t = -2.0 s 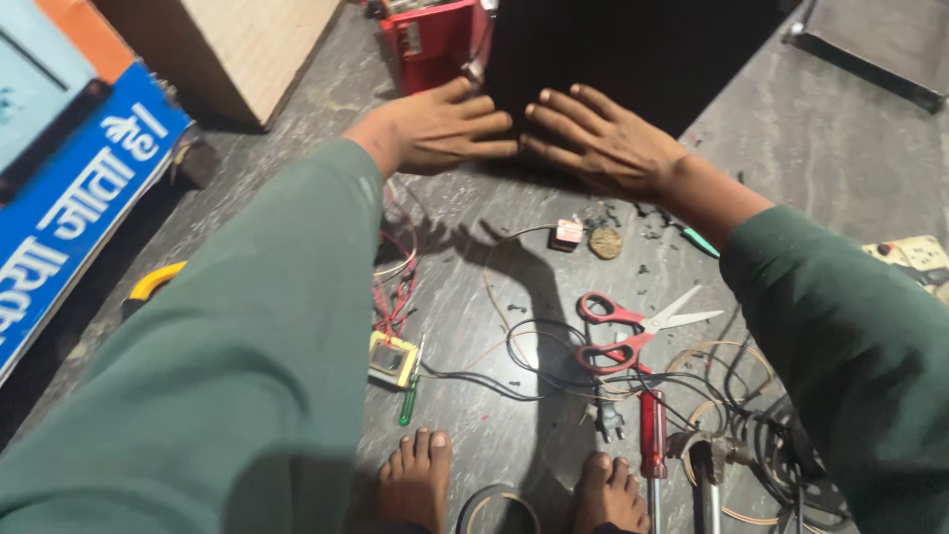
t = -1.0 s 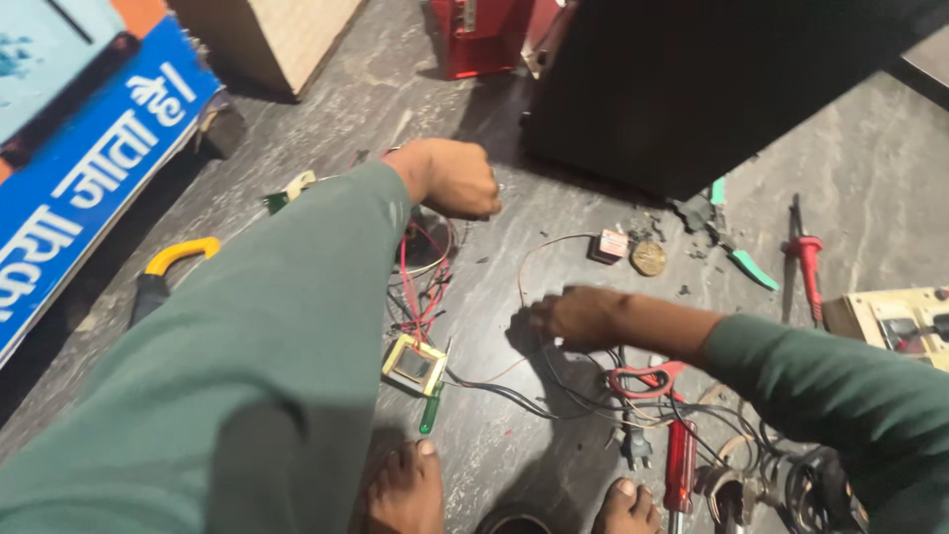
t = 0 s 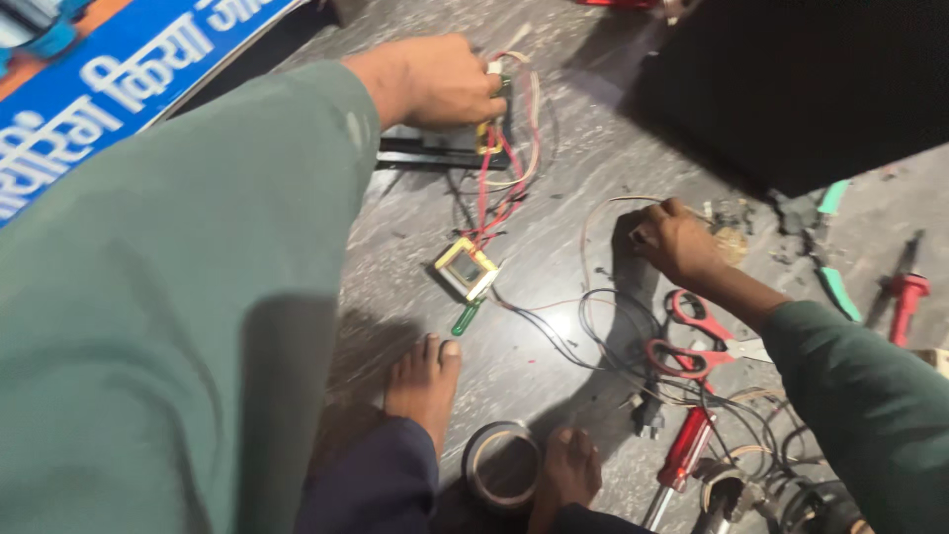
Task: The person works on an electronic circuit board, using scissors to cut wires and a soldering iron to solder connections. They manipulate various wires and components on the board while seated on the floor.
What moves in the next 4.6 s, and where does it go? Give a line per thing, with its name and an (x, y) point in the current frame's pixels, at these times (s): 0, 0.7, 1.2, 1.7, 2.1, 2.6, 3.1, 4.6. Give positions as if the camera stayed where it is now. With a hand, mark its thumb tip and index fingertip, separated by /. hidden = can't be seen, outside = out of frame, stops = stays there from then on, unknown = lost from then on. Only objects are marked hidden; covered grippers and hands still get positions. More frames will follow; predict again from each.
yellow transformer with red wires: (466, 270) (466, 270) (466, 270) (466, 270) (466, 270) hidden hidden (481, 235)
small pink and black component: (641, 234) hidden hidden (631, 243) (603, 234) (552, 229) (556, 241) (451, 203)
left hand: (472, 112)/(475, 101) (454, 287)/(465, 242) (472, 271)/(482, 230) (471, 265)/(483, 236) (472, 179)/(459, 168) (560, 239)/(548, 210) (569, 233)/(566, 236) (453, 171)/(450, 177)
right hand: (639, 249)/(643, 218) (619, 260)/(591, 229) (631, 236)/(615, 213) (629, 243)/(629, 232) (609, 224)/(607, 218) (560, 197)/(564, 208) (588, 195)/(582, 209) (481, 266)/(510, 248)

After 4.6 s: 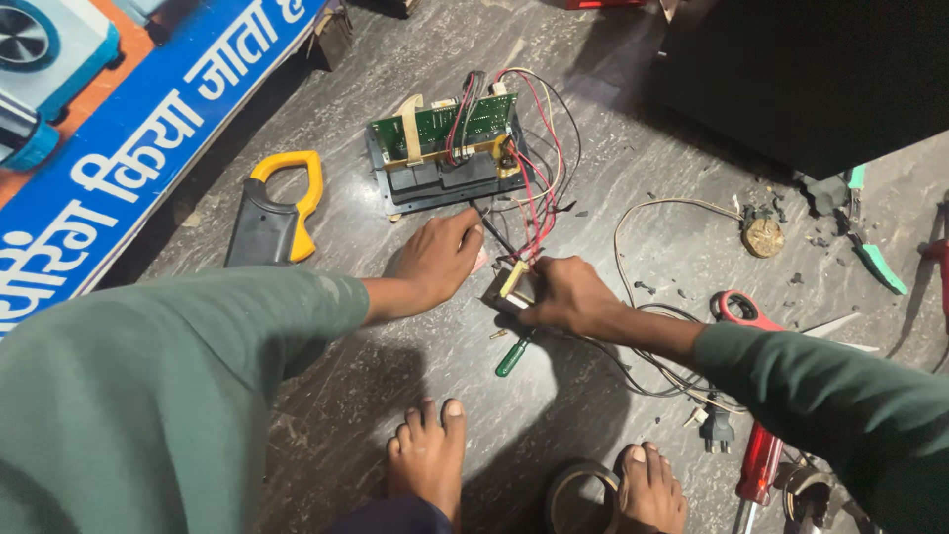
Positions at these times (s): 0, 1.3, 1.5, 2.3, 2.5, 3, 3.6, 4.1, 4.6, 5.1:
green circuit board on black panel: (445, 151) (445, 151) (445, 151) (450, 150) (451, 148) (459, 154) (461, 157) (465, 161) (501, 109) (480, 111)
yellow transformer with red wires: (513, 288) (588, 207) (591, 208) (602, 206) stops
small pink and black component: (477, 260) (481, 294) (473, 284) (447, 265) stops
black power cord with plug: (623, 371) (623, 371) (623, 371) (580, 333) (608, 320) (610, 326) (592, 338) stops
left hand: (479, 229)/(473, 232) (484, 261)/(472, 259) (473, 260)/(464, 248) (442, 192)/(440, 170) (439, 182)/(443, 167) (437, 187)/(441, 174) (461, 122)/(446, 76) (468, 150)/(439, 130) (502, 116)/(530, 73) (491, 137)/(492, 97)
right hand: (519, 320)/(543, 294) (598, 231)/(610, 194) (600, 231)/(612, 177) (599, 352)/(603, 334) (626, 330)/(617, 325) (624, 339)/(607, 346) (567, 262)/(554, 252) (529, 187)/(531, 158) (540, 194)/(546, 149) (541, 215)/(534, 155)

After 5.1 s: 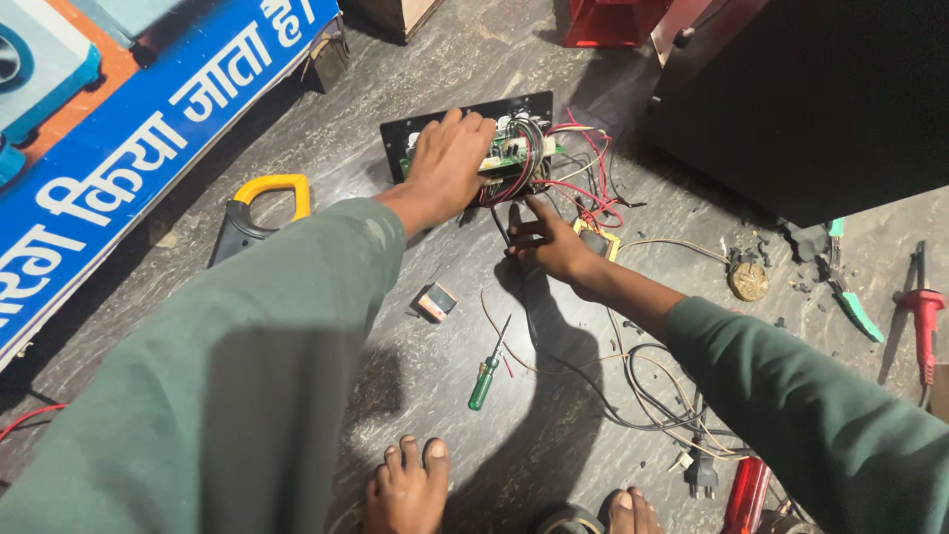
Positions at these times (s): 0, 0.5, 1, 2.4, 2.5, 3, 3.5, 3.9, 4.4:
green circuit board on black panel: (472, 151) (472, 148) (472, 151) (474, 178) (474, 178) (474, 178) (474, 178) (474, 178) (483, 179)
red-handled scissors: (747, 384) (747, 384) (747, 384) (747, 384) (747, 384) (766, 384) (752, 374) (765, 320) (562, 323)
left hand: (482, 180)/(485, 142) (484, 182)/(483, 144) (476, 189)/(485, 149) (522, 157)/(542, 110) (597, 215)/(636, 180) (706, 437)/(718, 428) (657, 366)/(654, 354) (599, 300)/(610, 280) (480, 195)/(473, 140)
right hand: (529, 255)/(524, 194) (523, 253)/(529, 184) (515, 231)/(542, 192) (808, 365)/(791, 350) (822, 374)/(806, 361) (769, 406)/(789, 380) (720, 402)/(723, 336) (707, 360)/(725, 282) (580, 395)/(543, 381)

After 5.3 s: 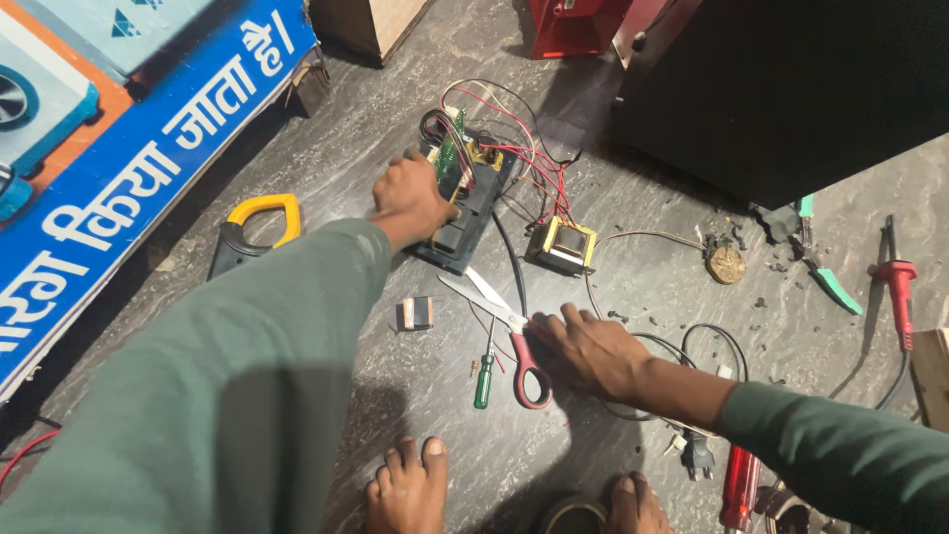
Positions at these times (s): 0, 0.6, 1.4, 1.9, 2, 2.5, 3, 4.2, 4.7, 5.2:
green circuit board on black panel: (460, 193) (456, 197) (459, 213) stops
red-handled scissors: (515, 323) (544, 307) (519, 229) (520, 244) (522, 247) (524, 240) (513, 245) (517, 243) (513, 244) (507, 249)
left hand: (457, 215)/(407, 162) (435, 179)/(416, 161) (450, 202)/(428, 188) (451, 204)/(427, 187) (451, 204)/(426, 187) (449, 204)/(426, 187) (447, 202)/(425, 184) stops
right hand: (551, 372)/(539, 326) (570, 338)/(575, 306) (503, 254)/(554, 250) (506, 268)/(543, 271) (509, 272)/(542, 274) (517, 265)/(553, 263) (510, 281)/(531, 271) (513, 275)/(535, 266) (513, 288)/(525, 274) (510, 291)/(517, 286)

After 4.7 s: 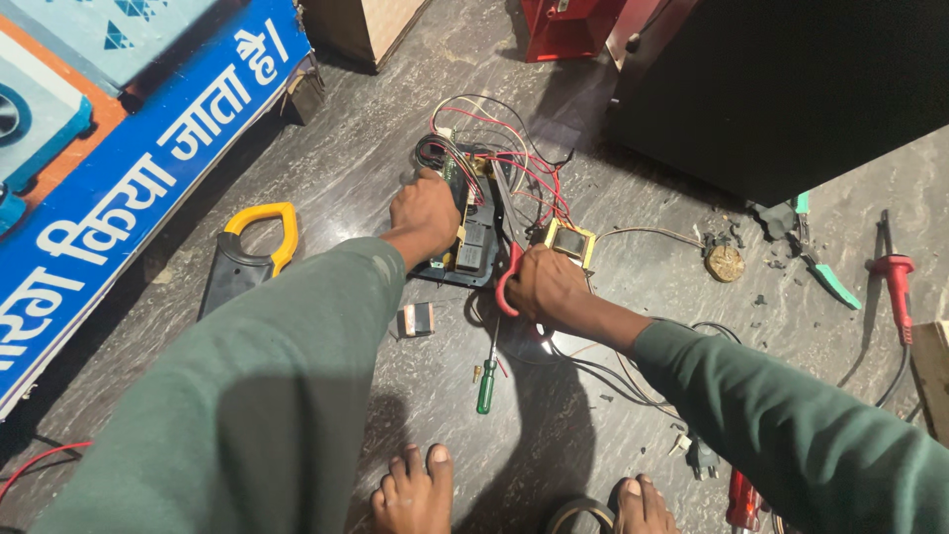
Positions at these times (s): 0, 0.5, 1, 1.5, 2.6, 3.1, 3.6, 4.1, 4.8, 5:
red-handled scissors: (515, 248) (508, 252) (523, 233) (516, 247) (527, 247) (511, 243) (513, 252) (530, 276) (543, 321) (543, 321)
left hand: (439, 205)/(423, 185) (440, 205)/(424, 186) (443, 202)/(421, 181) (440, 201)/(425, 183) (441, 200)/(425, 180) (441, 200)/(425, 180) (441, 204)/(425, 178) (436, 200)/(428, 182) (476, 187)/(436, 155) (487, 183)/(445, 147)
right hand: (516, 291)/(527, 277) (512, 295)/(519, 290) (516, 220)/(505, 239) (498, 252)/(493, 274) (522, 271)/(530, 275) (494, 262)/(510, 284) (490, 264)/(497, 279) (516, 308)/(548, 325) (551, 142)/(544, 141) (513, 168)/(512, 176)

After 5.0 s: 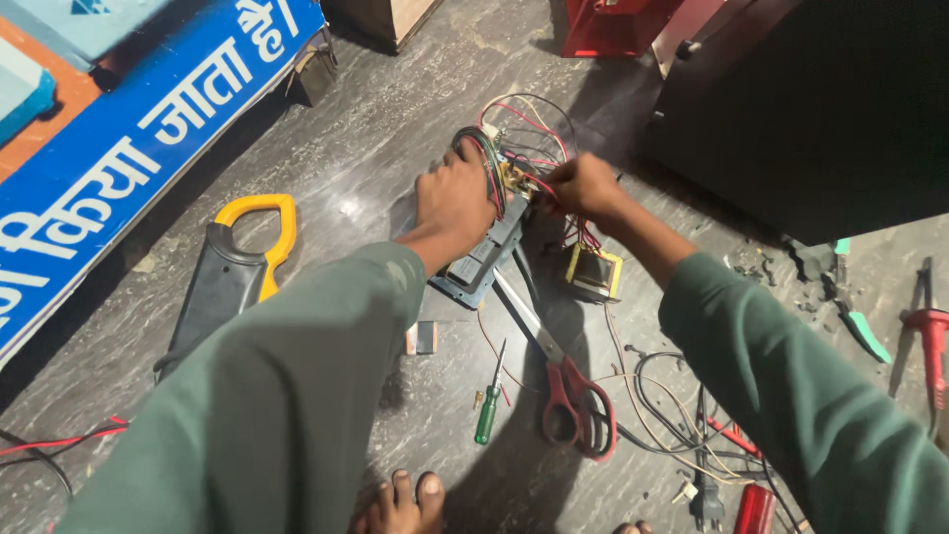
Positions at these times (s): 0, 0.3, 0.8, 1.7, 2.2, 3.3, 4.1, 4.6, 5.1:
green circuit board on black panel: (474, 223) (479, 219) (472, 218) (475, 210) (474, 213) (474, 212) (476, 212) (477, 219) (471, 243)
red-handled scissors: (556, 359) (556, 359) (556, 359) (556, 359) (556, 359) (556, 359) (556, 359) (555, 370) (663, 353)
left hand: (506, 199)/(463, 155) (506, 200)/(467, 152) (485, 191)/(467, 155) (504, 190)/(476, 144) (495, 184)/(476, 146) (515, 198)/(477, 149) (515, 200)/(476, 151) (505, 177)/(505, 123) (644, 263)/(612, 222)
right hand: (537, 185)/(534, 193) (534, 185)/(529, 198) (541, 187)/(533, 200) (547, 196)/(544, 207) (551, 204)/(542, 215) (552, 203)/(543, 211) (556, 192)/(560, 189) (550, 405)/(573, 369) (662, 357)/(669, 365)

